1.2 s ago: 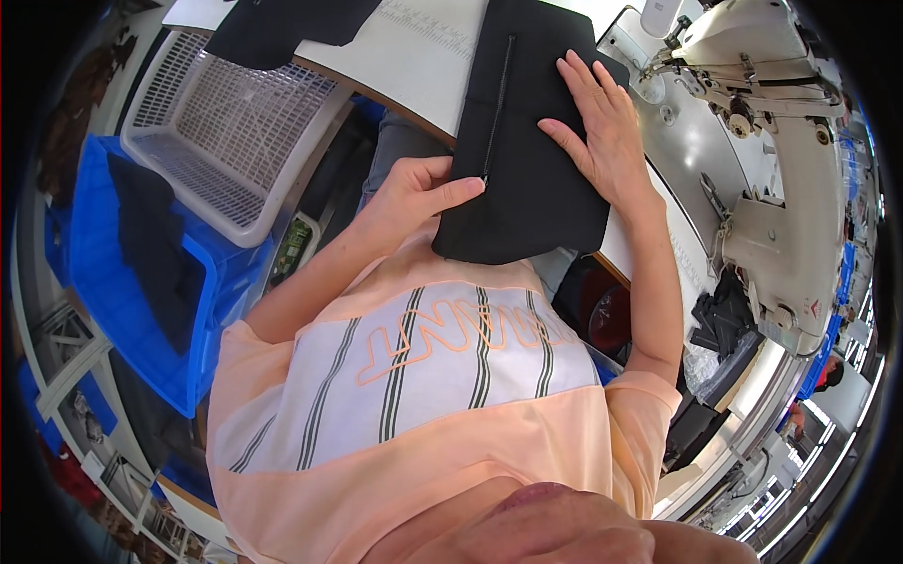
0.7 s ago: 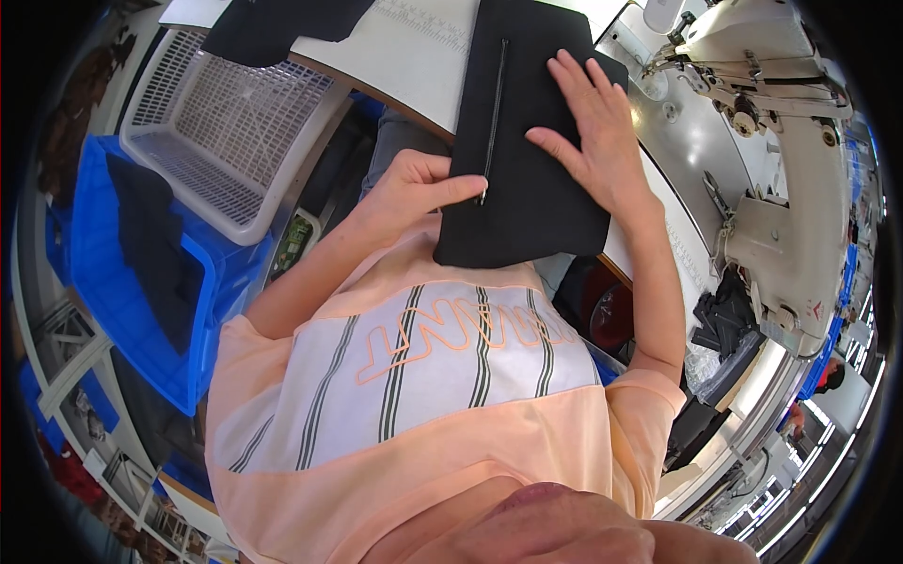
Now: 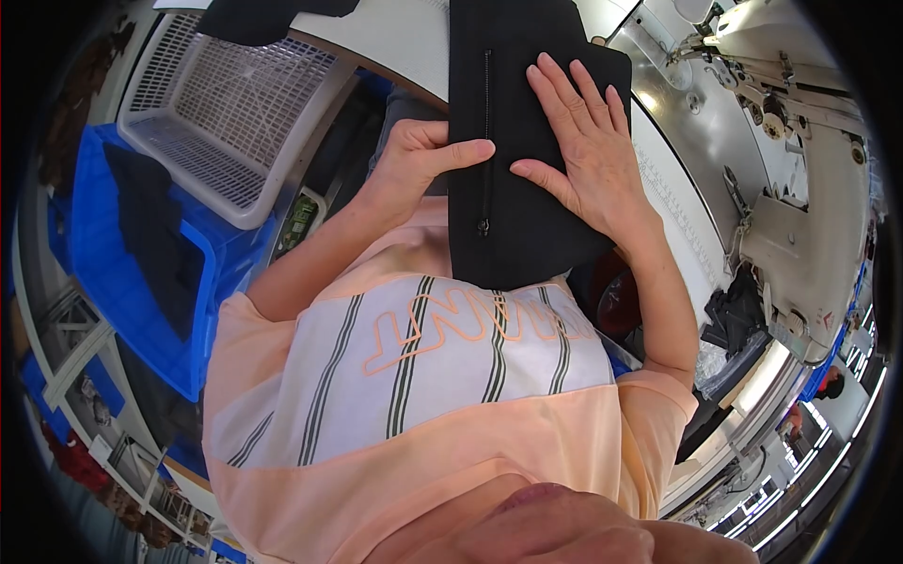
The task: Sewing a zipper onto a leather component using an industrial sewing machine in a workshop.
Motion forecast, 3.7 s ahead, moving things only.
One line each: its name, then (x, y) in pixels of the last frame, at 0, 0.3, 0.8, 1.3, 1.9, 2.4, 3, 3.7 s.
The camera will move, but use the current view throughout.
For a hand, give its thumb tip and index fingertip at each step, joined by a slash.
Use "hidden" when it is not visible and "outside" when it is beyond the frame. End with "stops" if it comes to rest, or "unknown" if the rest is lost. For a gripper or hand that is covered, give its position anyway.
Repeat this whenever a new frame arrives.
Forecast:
black leather panel with zipper: (531, 147) (530, 145) (530, 141) (528, 140) (524, 145) (563, 140) (616, 93) (615, 99)
left hand: (486, 144)/(497, 145) (483, 140)/(492, 139) (478, 136)/(490, 135) (478, 131)/(487, 131) (488, 177)/(492, 166) (529, 89)/(516, 61) outside outside

